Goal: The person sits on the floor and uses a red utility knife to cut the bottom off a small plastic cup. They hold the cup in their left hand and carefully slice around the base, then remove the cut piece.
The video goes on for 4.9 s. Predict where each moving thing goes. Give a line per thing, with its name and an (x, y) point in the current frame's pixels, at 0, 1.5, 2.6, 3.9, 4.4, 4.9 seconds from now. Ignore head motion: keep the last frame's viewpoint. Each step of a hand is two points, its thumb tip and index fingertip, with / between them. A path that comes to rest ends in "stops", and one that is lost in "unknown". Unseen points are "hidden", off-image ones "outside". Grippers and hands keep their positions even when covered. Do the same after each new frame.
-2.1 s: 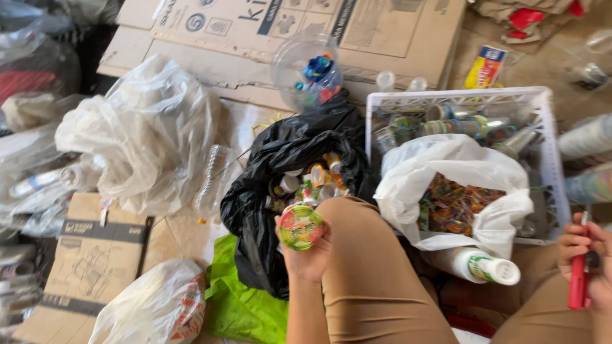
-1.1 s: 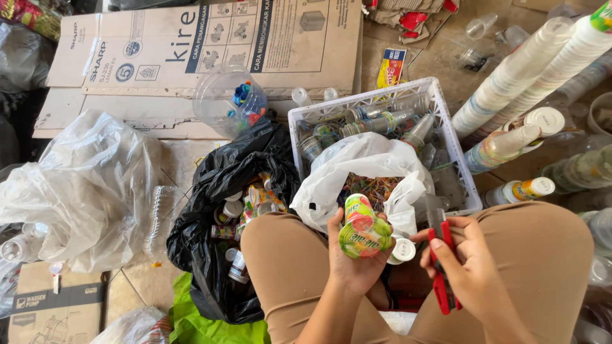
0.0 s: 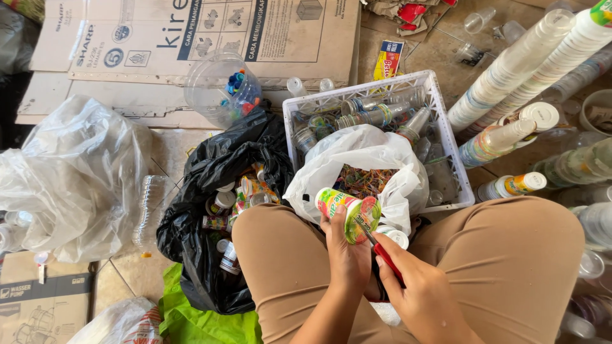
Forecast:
red utility knife: (384, 252) (389, 249) (391, 249) (381, 238) (381, 247) (396, 243)
left hand: (338, 213)/(331, 201) (348, 212)/(349, 207) (348, 216)/(351, 209) (338, 211)/(343, 204) (343, 209)/(342, 201) (341, 208)/(355, 203)
right hand: (382, 266)/(379, 236) (389, 263)/(384, 232) (390, 262)/(385, 231) (382, 250)/(378, 222) (383, 261)/(378, 240) (395, 254)/(390, 226)

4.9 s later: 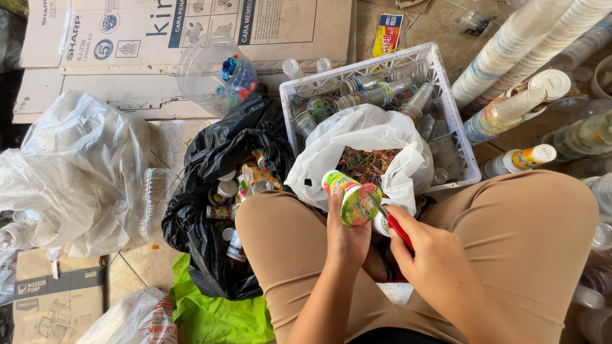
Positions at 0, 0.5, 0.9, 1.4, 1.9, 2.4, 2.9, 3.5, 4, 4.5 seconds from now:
red utility knife: (395, 225) (388, 227) (406, 231) (393, 222) (404, 236) (386, 235) (373, 232) (375, 227) (396, 224) (404, 218)
left hand: (338, 192)/(353, 187) (339, 194)/(344, 186) (339, 194)/(354, 187) (345, 196)/(348, 193) (345, 193)/(358, 189) (353, 191)/(367, 189) (341, 192)/(357, 190) (344, 194)/(354, 190) (348, 194)/(347, 190) (348, 188)/(336, 188)
right hand: (395, 237)/(388, 208) (392, 241)/(385, 217) (408, 244)/(400, 212) (397, 232)/(391, 210) (404, 247)/(395, 216) (389, 249)/(378, 222) (383, 250)/(374, 222) (385, 244)/(375, 218) (395, 236)/(387, 215) (413, 221)/(390, 207)

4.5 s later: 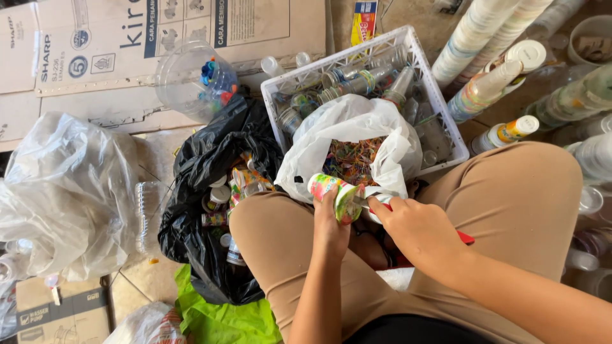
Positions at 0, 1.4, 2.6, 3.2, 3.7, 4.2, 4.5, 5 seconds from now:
small green and pink printed plastic cup: (337, 197) (357, 210) (346, 206) (341, 203) (341, 206) (333, 206) (340, 207) (339, 205)
red utility knife: (387, 208) (413, 215) (397, 206) (390, 210) (388, 211) (385, 211) (383, 212) (383, 218)
left hand: (332, 184)/(322, 185) (340, 199)/(362, 195) (339, 199)/(343, 193) (338, 199)/(331, 192) (336, 194)/(333, 192) (327, 193)/(325, 192) (335, 195)/(334, 192) (330, 195)/(332, 190)
right hand: (397, 210)/(373, 199) (405, 220)/(406, 208) (400, 207)/(404, 200) (393, 215)/(399, 208) (390, 217)/(399, 213) (387, 216)/(397, 214) (381, 218)/(389, 213) (377, 224)/(384, 220)

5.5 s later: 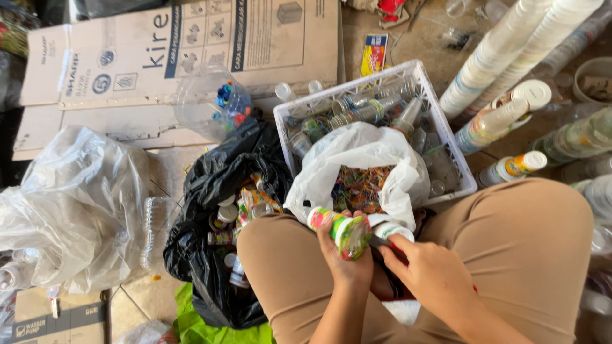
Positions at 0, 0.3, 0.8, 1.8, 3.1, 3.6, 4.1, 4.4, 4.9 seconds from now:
small green and pink printed plastic cup: (340, 230) (340, 231) (342, 234) (335, 225) (338, 234) (336, 236) (333, 236) (337, 238) (318, 232)
left hand: (328, 222)/(339, 215) (329, 225)/(343, 216) (329, 231)/(335, 214) (317, 226)/(329, 208) (329, 224)/(336, 213) (327, 231)/(320, 213) (319, 229)/(321, 212) (323, 231)/(327, 213) (311, 226)/(306, 223)
right hand: (388, 254)/(398, 252) (384, 255)/(395, 254) (377, 258)/(384, 256) (382, 248)/(388, 246) (381, 255)/(397, 255) (378, 256)/(396, 253) (371, 260)/(381, 242) (367, 264)/(368, 244) (374, 254)/(387, 255)

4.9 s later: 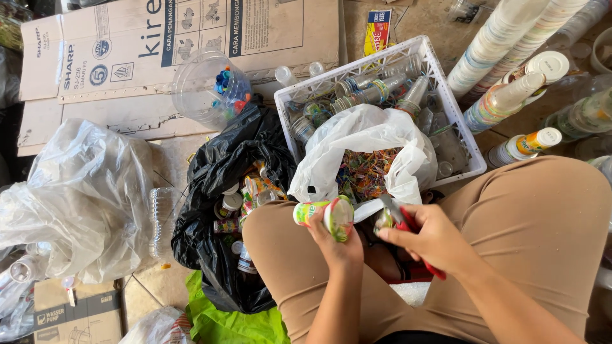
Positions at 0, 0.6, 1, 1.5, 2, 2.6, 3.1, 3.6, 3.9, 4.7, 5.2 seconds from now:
small green and pink printed plastic cup: (325, 216) (345, 209) (346, 208) (354, 212) (355, 213) (359, 213) (352, 212) (358, 213) (349, 211) (359, 214) (343, 217)
red utility knife: (409, 229) (391, 161) (409, 197) (421, 220) (426, 224) (419, 224) (415, 224) (412, 223) (411, 230) (408, 233) (404, 234)
left hand: (318, 210)/(312, 208) (322, 201)/(336, 202) (328, 201)/(337, 197) (343, 211)/(340, 196) (346, 211)/(342, 197) (350, 213)/(346, 198) (338, 210)/(339, 196) (351, 213)/(345, 197) (338, 209)/(332, 194) (350, 215)/(341, 199) (342, 218)/(326, 208)
right hand: (383, 235)/(397, 236) (384, 170)/(397, 183) (407, 202)/(399, 198) (418, 223)/(420, 209) (424, 228)/(423, 216) (420, 229)/(419, 214) (415, 232)/(413, 218) (409, 231)/(407, 216) (411, 235)/(410, 221) (395, 242)/(405, 232) (385, 238)/(401, 245)

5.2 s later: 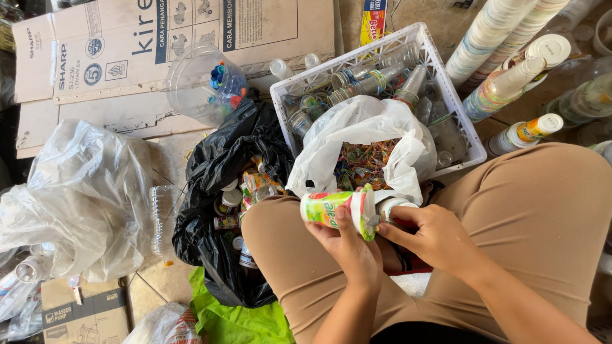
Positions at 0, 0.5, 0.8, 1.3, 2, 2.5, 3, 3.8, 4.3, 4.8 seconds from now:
small green and pink printed plastic cup: (339, 210) (321, 225) (323, 229) (345, 191) (346, 187) (352, 187) (342, 195) (352, 196) (349, 195) (355, 199)
red utility knife: (402, 226) (411, 251) (411, 249) (399, 189) (406, 166) (376, 200) (386, 203) (400, 171) (399, 220) (398, 220)
left hand: (338, 211)/(323, 202) (345, 224)/(282, 227) (349, 223)/(290, 234) (325, 188)/(337, 188) (323, 183)/(338, 180) (341, 184)/(337, 180) (344, 188)/(293, 200) (328, 183)/(354, 177) (327, 189)/(346, 174) (348, 194)/(355, 181)
right hand: (383, 230)/(400, 237) (382, 229)/(406, 248) (388, 228)/(407, 248) (378, 203)/(399, 189) (380, 174)/(418, 169) (365, 210)/(364, 194) (374, 210)/(378, 214) (393, 180)/(396, 162) (394, 225)/(400, 215) (393, 226)/(400, 216)

